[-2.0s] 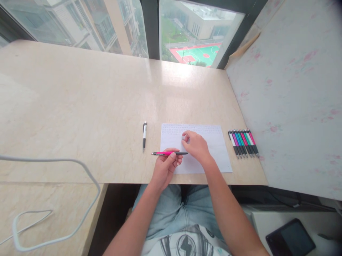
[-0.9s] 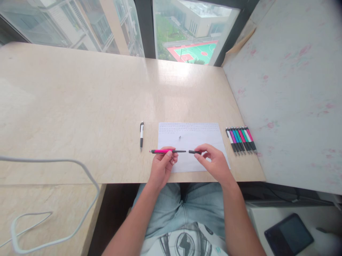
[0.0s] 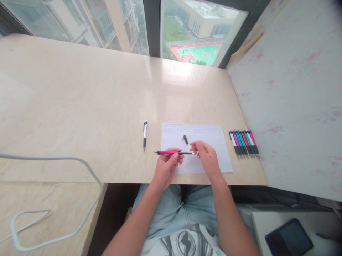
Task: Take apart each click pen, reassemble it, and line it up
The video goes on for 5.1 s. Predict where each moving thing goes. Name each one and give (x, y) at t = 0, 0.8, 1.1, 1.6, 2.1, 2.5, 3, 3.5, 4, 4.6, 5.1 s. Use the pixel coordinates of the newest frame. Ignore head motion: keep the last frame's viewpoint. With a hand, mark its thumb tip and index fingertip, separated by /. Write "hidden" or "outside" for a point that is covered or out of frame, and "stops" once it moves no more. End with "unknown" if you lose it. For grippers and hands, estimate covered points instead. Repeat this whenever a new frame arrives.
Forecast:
pink pen barrel: (168, 153) (175, 155) (174, 155) (175, 155) (175, 154) (172, 153) stops
slim black pen tube: (186, 153) (194, 157) (193, 157) (194, 157) (194, 157) (200, 156) (209, 156) (205, 157) (207, 149) (195, 140) (191, 141)
right hand: (196, 143)/(190, 147) (195, 159)/(194, 153) (197, 157)/(194, 161) (198, 159)/(195, 160) (198, 158)/(195, 164) (203, 158)/(201, 158) (213, 159)/(210, 159) (210, 159)/(207, 159) (209, 152)/(208, 150) (196, 143)/(195, 144) (196, 131)/(194, 128)

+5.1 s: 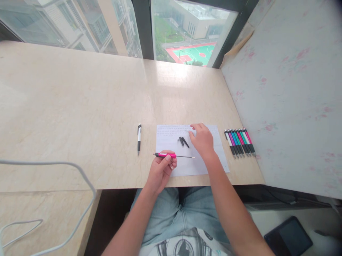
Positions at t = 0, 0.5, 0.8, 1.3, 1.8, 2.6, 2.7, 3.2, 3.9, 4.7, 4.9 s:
pink pen barrel: (166, 155) (166, 155) (166, 155) (166, 155) (167, 155) (175, 158) (175, 158) (175, 160) (171, 158) (173, 159) (174, 158)
thin ink refill: (185, 156) (185, 156) (185, 156) (199, 153) (193, 143) stops
tiny metal spring: (190, 132) (189, 138) (190, 140) (190, 140) hidden hidden hidden hidden hidden hidden hidden
left hand: (171, 156)/(173, 154) (172, 156)/(174, 154) (172, 156)/(174, 154) (172, 155)/(174, 153) (173, 156)/(175, 154) (177, 160)/(179, 158) (176, 159)/(178, 158) (177, 160)/(178, 160) (172, 157)/(174, 156) (175, 159)/(177, 158) (175, 159)/(177, 158)
right hand: (192, 132)/(189, 129) (191, 140)/(188, 140) (196, 142)/(193, 143) (208, 154)/(207, 159) (196, 148)/(198, 154) (185, 159)/(183, 161) (187, 158)/(183, 160) (186, 160)/(183, 162) (191, 159)/(188, 156) (199, 143)/(193, 139) (195, 143)/(190, 140)

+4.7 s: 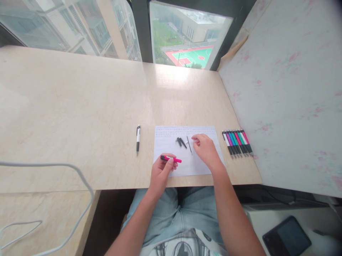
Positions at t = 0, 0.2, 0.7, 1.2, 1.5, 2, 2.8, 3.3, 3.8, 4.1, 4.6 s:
pink pen barrel: (171, 159) (171, 158) (171, 158) (172, 158) (171, 158) (178, 160) (186, 160) (188, 153) (195, 143) stops
left hand: (173, 159)/(175, 158) (173, 159)/(175, 158) (172, 159)/(175, 158) (173, 159)/(175, 158) (173, 158)/(175, 157) (182, 162)/(181, 163) (186, 168)/(186, 167) (187, 167)/(189, 164) (181, 163)/(183, 163) (174, 161)/(177, 162) (176, 162)/(179, 162)
right hand: (197, 143)/(191, 139) (193, 143)/(188, 140) (190, 143)/(187, 143) (193, 142)/(188, 142) (188, 152)/(184, 154) (188, 163)/(182, 160) (187, 163)/(183, 158) (190, 157)/(188, 154) (202, 146)/(200, 146) (212, 154)/(208, 155) (199, 151)/(200, 149)

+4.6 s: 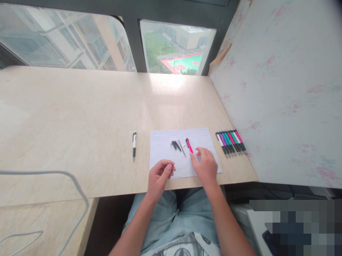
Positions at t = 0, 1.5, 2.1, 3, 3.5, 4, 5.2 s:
pink pen barrel: (189, 146) (159, 160) (158, 159) (159, 160) stops
thin ink refill: (182, 149) (183, 156) (181, 163) (173, 161) stops
small white click piece: (184, 146) (184, 146) (184, 146) (184, 146) (188, 149) (186, 160) (182, 160)
left hand: (171, 166)/(174, 166) (159, 160)/(163, 159) (159, 160)/(162, 158) (159, 160)/(162, 159) (160, 160)/(162, 158) stops
right hand: (194, 154)/(196, 152) (189, 162)/(188, 161) (192, 167)/(190, 167) (190, 149)/(186, 147) (188, 151)/(187, 153) (188, 160)/(188, 161) (184, 161)/(184, 162)

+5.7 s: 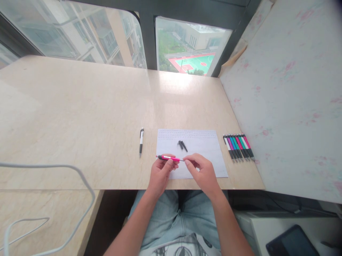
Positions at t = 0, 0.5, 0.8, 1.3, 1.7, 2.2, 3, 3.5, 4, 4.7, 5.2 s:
thin ink refill: (182, 160) (198, 153) (194, 151) (194, 151) (194, 151) (194, 151) (193, 154) (187, 165) (186, 165) (181, 161) (181, 161)
left hand: (172, 160)/(174, 157) (169, 157)/(171, 155) (170, 157)/(171, 156) (170, 158)/(172, 156) (170, 159)/(173, 158) (171, 161)/(174, 163) (164, 157)/(167, 157) (167, 158)/(168, 156) (173, 160)/(175, 159) (168, 158)/(170, 157) (168, 157)/(170, 157)
right hand: (187, 162)/(183, 163) (206, 158)/(204, 159) (201, 157)/(201, 155) (183, 164)/(180, 159) (181, 162)/(178, 162) (180, 165)/(176, 166) (198, 159)/(197, 161) (198, 168)/(195, 170) (194, 168)/(190, 170) (194, 153)/(190, 153) (190, 148)/(186, 144)

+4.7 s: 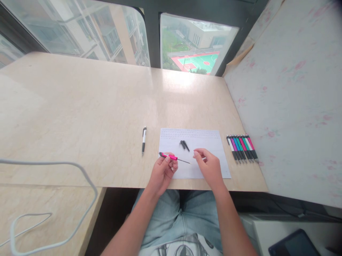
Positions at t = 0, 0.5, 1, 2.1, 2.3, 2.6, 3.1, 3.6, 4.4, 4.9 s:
slim black pen tube: (186, 146) (186, 146) (186, 146) (184, 147) (184, 147) (184, 147) (184, 147) (184, 147) (184, 147) (195, 153)
tiny metal spring: hidden hidden hidden (185, 142) (190, 141) (201, 160) (193, 163) hidden hidden hidden
right hand: (197, 153)/(193, 153) (192, 148)/(188, 144) (190, 150)/(189, 147) (189, 143)/(185, 143) (192, 142)/(189, 145) (203, 161)/(200, 161) (196, 165)/(192, 166) (193, 158)/(191, 152) (205, 158)/(205, 159) (200, 158)/(198, 158)

